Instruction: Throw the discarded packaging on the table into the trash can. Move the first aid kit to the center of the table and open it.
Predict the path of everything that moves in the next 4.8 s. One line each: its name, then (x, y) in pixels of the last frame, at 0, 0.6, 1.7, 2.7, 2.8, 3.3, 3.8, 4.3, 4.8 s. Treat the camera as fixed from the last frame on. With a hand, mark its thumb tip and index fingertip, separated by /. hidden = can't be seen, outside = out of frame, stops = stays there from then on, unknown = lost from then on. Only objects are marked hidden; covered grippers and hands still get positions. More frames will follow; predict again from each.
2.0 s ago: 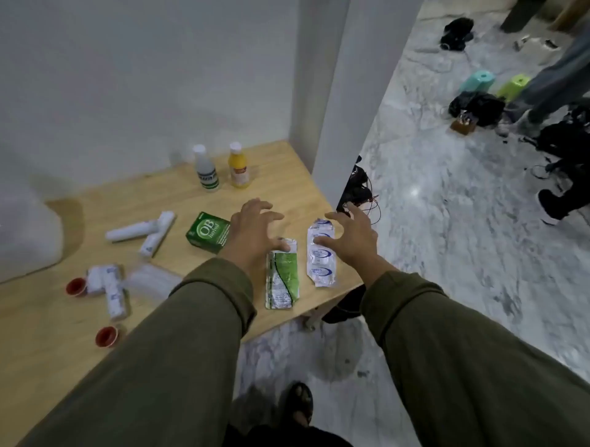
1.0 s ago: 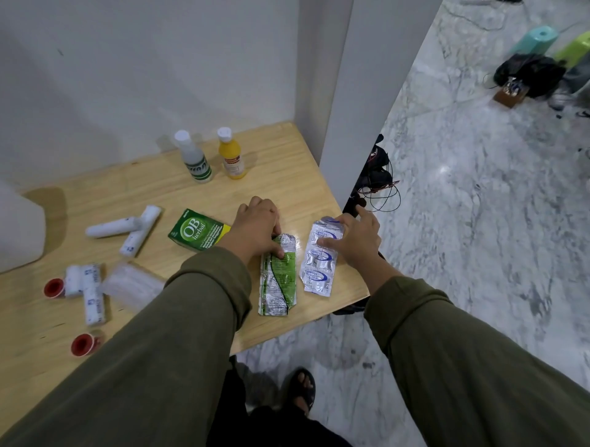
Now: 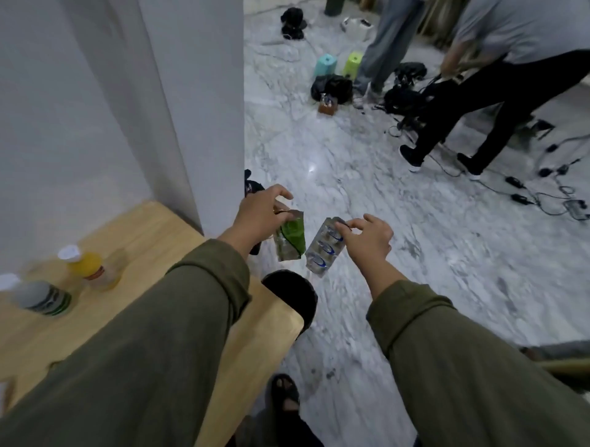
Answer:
green and silver foil packet: (289, 236) (288, 265) hidden hidden hidden hidden hidden hidden hidden
silver and blue blister strip: (325, 246) (308, 270) hidden hidden hidden hidden hidden hidden hidden
left hand: (296, 216)/(292, 201) (292, 249)/(294, 240) (244, 239)/(237, 184) outside outside unknown
right hand: (337, 222)/(341, 226) (314, 253)/(316, 255) (283, 230)/(296, 198) outside outside outside outside outside outside

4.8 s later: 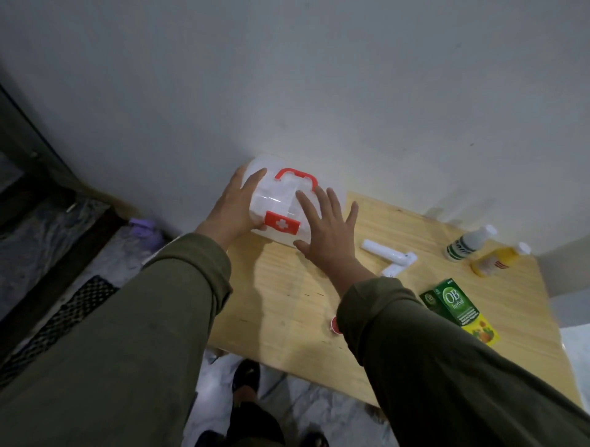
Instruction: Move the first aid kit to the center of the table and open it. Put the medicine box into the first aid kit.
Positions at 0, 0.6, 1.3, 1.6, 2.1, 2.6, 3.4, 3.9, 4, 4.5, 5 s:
green and yellow medicine box: (460, 313) (460, 313) (460, 313) (460, 313) (460, 313) (460, 313) (460, 313) (460, 313) (460, 313) (474, 309) (469, 242)
left hand: (273, 214)/(261, 165) (263, 218)/(258, 169) (273, 219)/(229, 149) (273, 219)/(234, 145) (272, 219)/(236, 146) (274, 217)/(237, 147) (382, 233)/(370, 172) (446, 315)/(447, 259) (451, 324)/(453, 270) (455, 317)/(454, 268) (445, 253)/(437, 202)
right hand: (291, 238)/(300, 190) (292, 239)/(281, 200) (294, 189)/(293, 166) (319, 122)/(321, 102) (330, 97)/(344, 81) (312, 117)/(325, 88) (410, 213)/(435, 180) (472, 323)/(500, 292) (469, 335)/(497, 303) (473, 335)/(512, 291) (482, 254)/(538, 206)

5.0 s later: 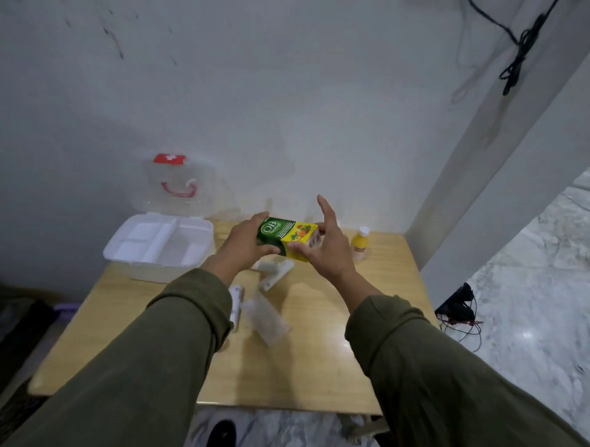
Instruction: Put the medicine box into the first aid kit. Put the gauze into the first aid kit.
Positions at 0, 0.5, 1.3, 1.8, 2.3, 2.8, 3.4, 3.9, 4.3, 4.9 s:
green and yellow medicine box: (288, 237) (200, 227) (186, 237) (183, 246) (177, 248) stops
left hand: (279, 251)/(267, 212) (173, 250)/(148, 214) (167, 258)/(140, 213) (167, 257)/(140, 214) (166, 258)/(140, 215) (167, 258)/(140, 215) (174, 233)/(158, 208) (231, 278)/(227, 253) (259, 318)/(253, 281) (269, 317)/(255, 282)
right hand: (286, 243)/(319, 196) (193, 228)/(218, 181) (170, 243)/(182, 205) (172, 249)/(185, 209) (172, 209)/(191, 205) (177, 212)/(193, 205) (196, 216)/(203, 199) (258, 273)/(266, 246) (264, 336)/(283, 293) (274, 335)/(289, 292)

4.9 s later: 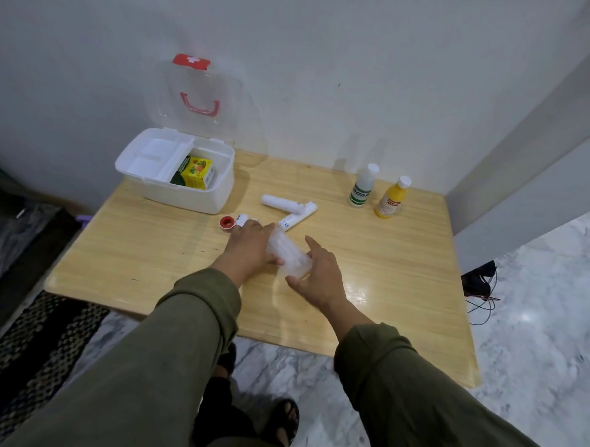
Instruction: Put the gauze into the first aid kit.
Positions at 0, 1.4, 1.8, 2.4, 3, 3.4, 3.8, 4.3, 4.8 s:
gauze in clear plastic packet: (289, 253) (192, 163) (189, 176) (185, 180) (192, 184) stops
left hand: (283, 258)/(273, 221) (170, 182)/(124, 145) (171, 183)/(124, 146) (171, 182)/(124, 142) (171, 182)/(122, 141) (170, 183)/(123, 141) (171, 183)/(123, 140) (171, 183)/(125, 139) (172, 182)/(129, 136)
right hand: (287, 277)/(308, 236) (193, 167)/(214, 144) (183, 182)/(198, 155) (182, 166)/(195, 161) (192, 122)/(190, 132) (208, 129)/(195, 150) (203, 132)/(186, 152) (193, 131)/(179, 151) (199, 135)/(182, 157)

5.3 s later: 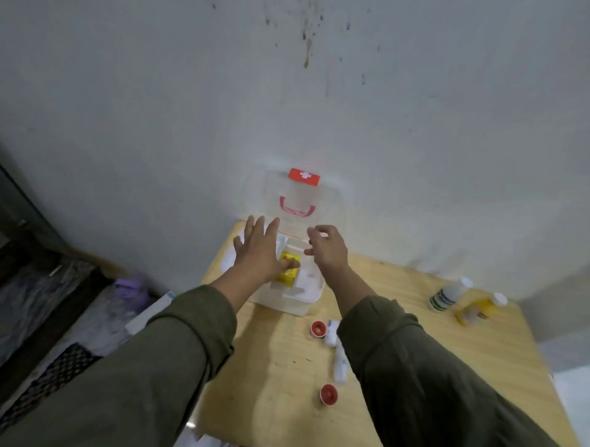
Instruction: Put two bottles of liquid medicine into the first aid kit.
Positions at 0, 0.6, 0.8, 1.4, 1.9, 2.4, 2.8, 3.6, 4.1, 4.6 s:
white bottle with green label: (449, 295) (449, 295) (449, 295) (452, 298) (451, 294) (423, 265) (351, 227) (312, 242) (307, 253) (304, 262)
yellow bottle with white cap: (480, 309) (480, 309) (480, 309) (475, 311) (472, 306) (451, 281) (374, 247) (321, 257) (312, 274) (307, 279)
left hand: (298, 258)/(274, 214) (407, 287)/(414, 241) (435, 295)/(445, 258) (458, 294)/(471, 278) (463, 283)/(470, 274) (436, 252)/(442, 242) (359, 213)/(368, 200) (321, 230)/(332, 221) (312, 243)/(325, 235) (307, 254)/(318, 247)
right hand: (311, 228)/(316, 228) (446, 303)/(471, 267) (479, 316)/(498, 289) (492, 306)/(494, 293) (487, 297)/(488, 288) (463, 271)/(466, 261) (384, 231)/(389, 222) (325, 242)/(330, 234) (316, 261)/(320, 252) (311, 271)/(321, 254)

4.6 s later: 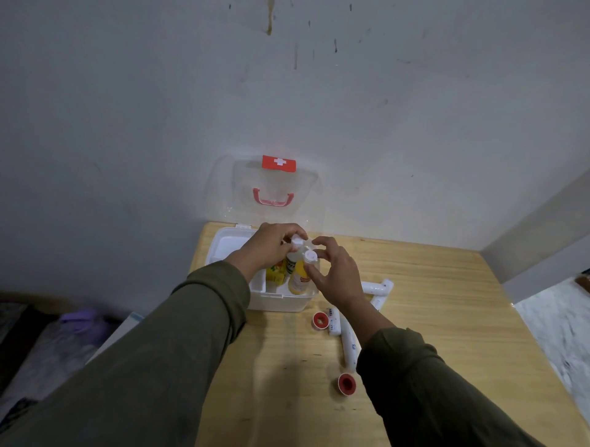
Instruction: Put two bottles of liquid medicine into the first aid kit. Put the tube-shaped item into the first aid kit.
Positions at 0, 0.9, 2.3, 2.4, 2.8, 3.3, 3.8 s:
white tube-shaped roll: (372, 288) (372, 288) (372, 288) (373, 286) (361, 283) (364, 280) (387, 264)
white tube-shaped roll: (381, 296) (381, 296) (381, 296) (385, 297) (385, 299) (385, 298) (400, 277)
left hand: (297, 246)/(307, 237) (298, 232)/(307, 213) (376, 272)/(345, 273) (370, 273)/(340, 274) (358, 277)/(337, 262) (355, 268)/(349, 264) (376, 253)/(377, 243)
right hand: (306, 264)/(313, 244) (314, 265)/(326, 240) (389, 290)/(395, 273) (386, 291)/(391, 274) (383, 287)/(386, 273) (382, 284)/(382, 275) (396, 269)/(394, 258)

